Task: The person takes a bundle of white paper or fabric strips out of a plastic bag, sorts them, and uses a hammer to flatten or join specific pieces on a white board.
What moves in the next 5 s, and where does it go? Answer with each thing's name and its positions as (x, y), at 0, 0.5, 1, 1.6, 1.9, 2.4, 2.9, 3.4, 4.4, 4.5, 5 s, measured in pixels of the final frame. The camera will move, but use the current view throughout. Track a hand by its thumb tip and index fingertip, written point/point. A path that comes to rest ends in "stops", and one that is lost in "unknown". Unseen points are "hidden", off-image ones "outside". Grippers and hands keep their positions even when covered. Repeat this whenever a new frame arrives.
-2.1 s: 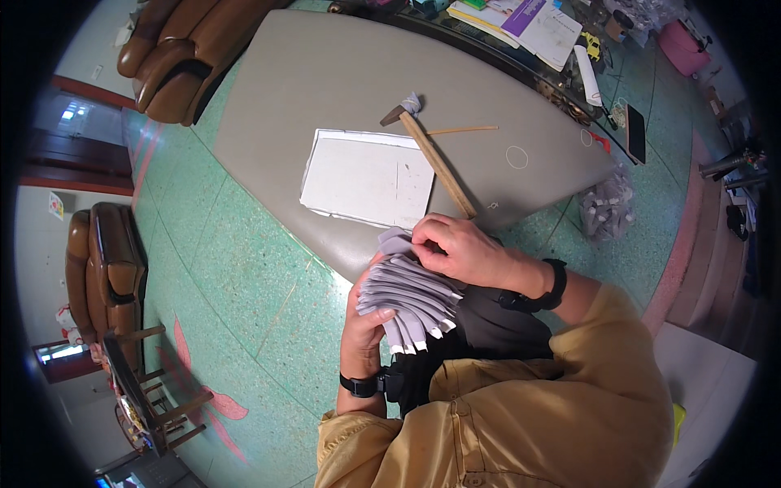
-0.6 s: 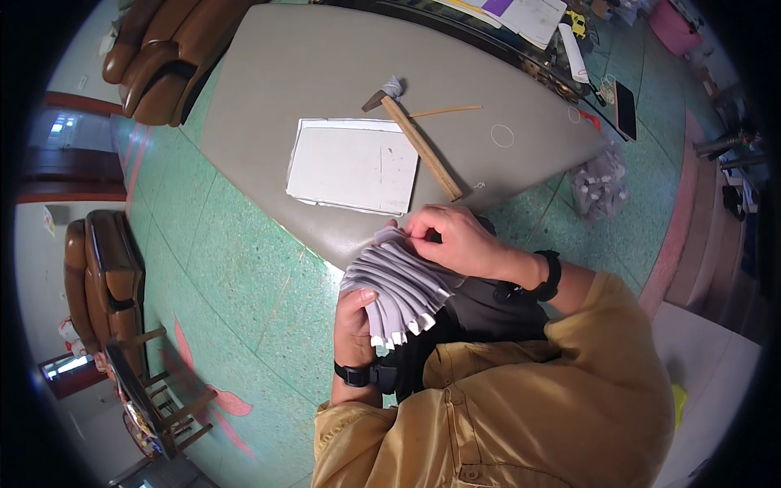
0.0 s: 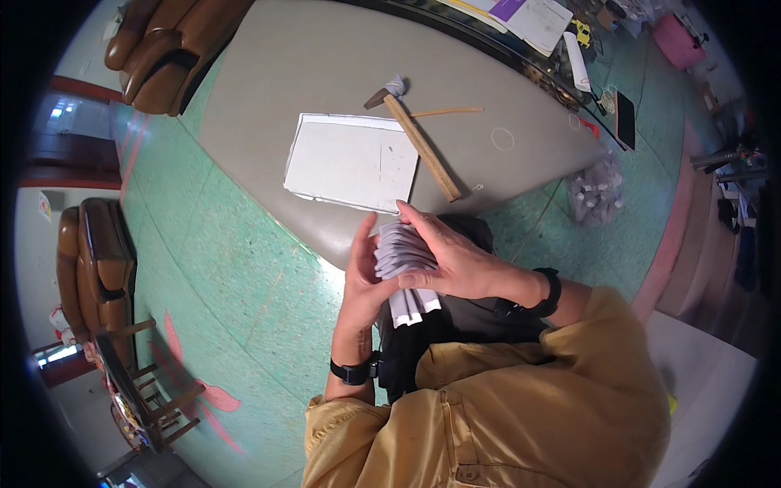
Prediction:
bundle of pale gray fabric strips: (404, 266) (417, 263) (423, 261) (413, 264) (398, 258) (401, 265) (408, 279) (387, 239) (394, 227) (388, 228) (389, 222)
thin pale rubber band: (503, 139) (503, 139) (503, 139) (503, 139) (503, 139) (490, 155) (423, 234) (436, 252) (449, 235) (441, 241) hidden
left hand: (410, 276)/(377, 216) (421, 253)/(401, 220) (427, 257)/(402, 221) (400, 268)/(388, 228) (374, 260)/(380, 229) (370, 272)/(383, 230) (379, 282)/(406, 236) (383, 249)/(365, 223) (376, 250)/(382, 228) (383, 245)/(368, 234) (365, 238)/(376, 223)
right hand: (404, 279)/(403, 209) (419, 226)/(411, 204) (425, 217)/(410, 221) (458, 212)/(446, 204) (507, 155)/(508, 154) (488, 148)/(489, 144) (433, 226)/(414, 223) (463, 246)/(433, 203) (466, 248)/(434, 211) (463, 261)/(430, 219) (421, 305)/(394, 288)

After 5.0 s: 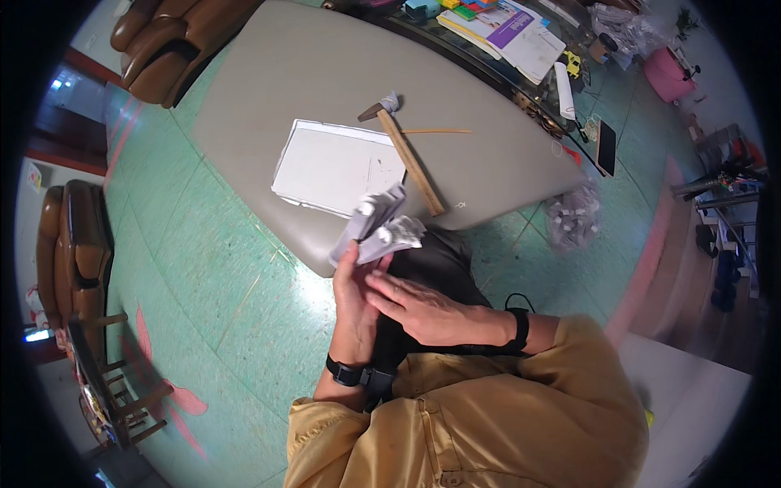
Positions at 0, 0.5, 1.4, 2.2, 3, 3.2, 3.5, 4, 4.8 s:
bundle of pale gray fabric strips: (375, 231) (373, 277) (426, 310) (406, 309) (423, 313) (411, 315) (422, 315) (409, 314) (421, 319)
thin pale rubber band: hidden hidden hidden (399, 296) (407, 304) (409, 306) (426, 305) (411, 303) (424, 308)
small twisted rubber band: (460, 206) (460, 204) (428, 249) (424, 249) (430, 249) (436, 245) (431, 244) (432, 254) (433, 253)
left hand: (351, 243)/(361, 231) (347, 270)/(368, 240) (409, 315)/(424, 254) (379, 304)/(407, 252) (402, 315)/(423, 260) (390, 311)/(419, 261) (404, 315)/(426, 258) (385, 309)/(421, 264) (400, 315)/(428, 268)
right hand: (401, 313)/(376, 294) (466, 202)/(467, 197) (436, 250)/(438, 246) (435, 256)/(435, 249) stops

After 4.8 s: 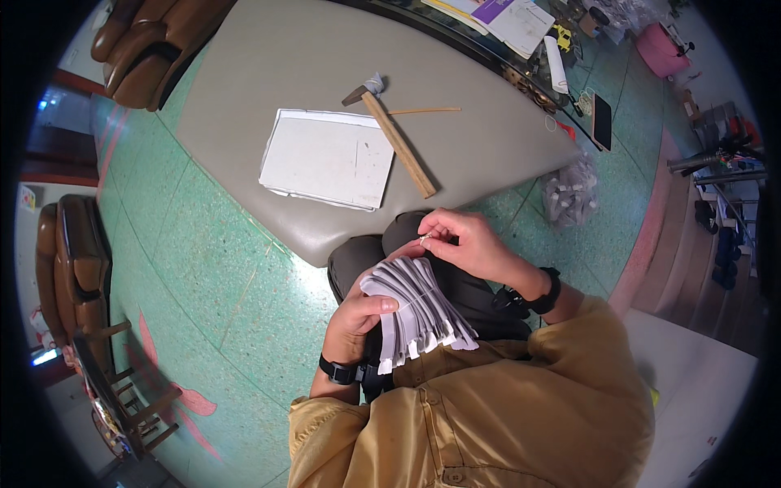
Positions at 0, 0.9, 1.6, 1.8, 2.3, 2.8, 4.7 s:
bundle of pale gray fabric strips: (415, 307) (397, 305) (361, 290) (367, 295) (370, 297) (364, 268) (392, 278)
thin pale rubber band: (415, 298) (395, 294) (355, 273) (363, 278) (369, 283) hidden (390, 269)
small twisted rubber band: (423, 238) (422, 241) (432, 210) (395, 240) (413, 236) (462, 235) (419, 243)
left hand: (393, 304)/(420, 253) (370, 297)/(409, 252) (329, 285)/(376, 236) (336, 284)/(382, 238) (343, 289)/(392, 244) (333, 265)/(348, 230) (372, 289)/(368, 241)
right hand: (428, 241)/(427, 234) (433, 245)/(428, 232) (454, 208)/(429, 190) (411, 237)/(400, 233) (436, 210)/(425, 215) (452, 217)/(434, 222) (426, 211)/(439, 217)

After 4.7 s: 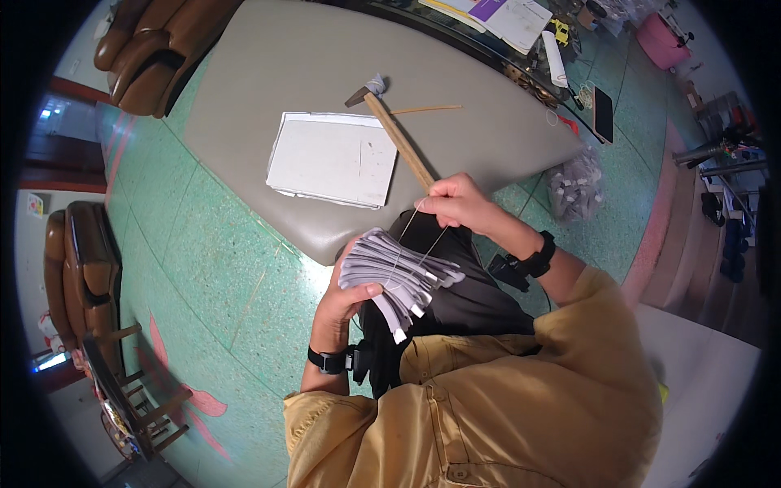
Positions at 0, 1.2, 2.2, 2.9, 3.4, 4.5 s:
bundle of pale gray fabric strips: (395, 273) (361, 225) (424, 275) (419, 267) (402, 257) (671, 132)
thin pale rubber band: (393, 265) (348, 219) (430, 265) hidden hidden hidden
small twisted rubber band: (421, 239) (377, 234) (445, 301) (421, 288) hidden hidden
left hand: (375, 285)/(372, 238) (355, 233)/(346, 225) (430, 295)/(393, 248) (401, 251)/(398, 237) (376, 217)/(378, 209) (634, 33)/(555, 29)
right hand: (428, 207)/(441, 212) (434, 243)/(419, 240) (431, 287)/(421, 249) (406, 259)/(421, 253) (386, 244)/(404, 240) (620, 17)/(553, 23)

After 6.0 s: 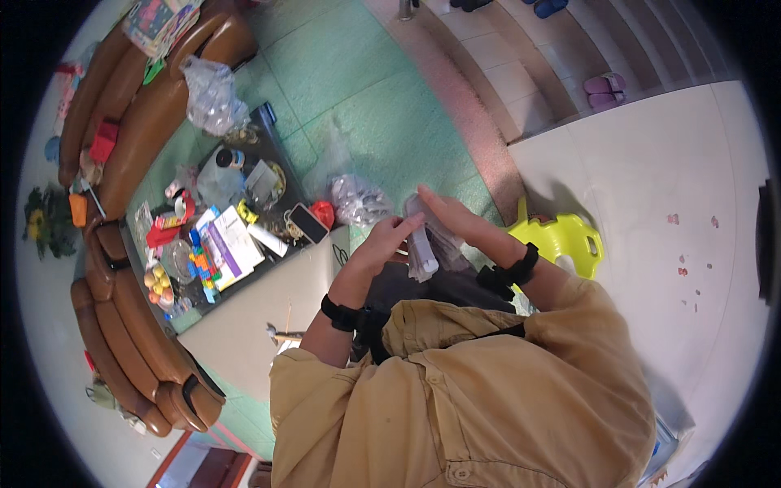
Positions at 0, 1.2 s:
bundle of pale gray fabric strips: (427, 238) (311, 24)
left hand: (419, 214)/(418, 230) (285, 19)/(327, 12)
right hand: (421, 189)/(424, 220) outside

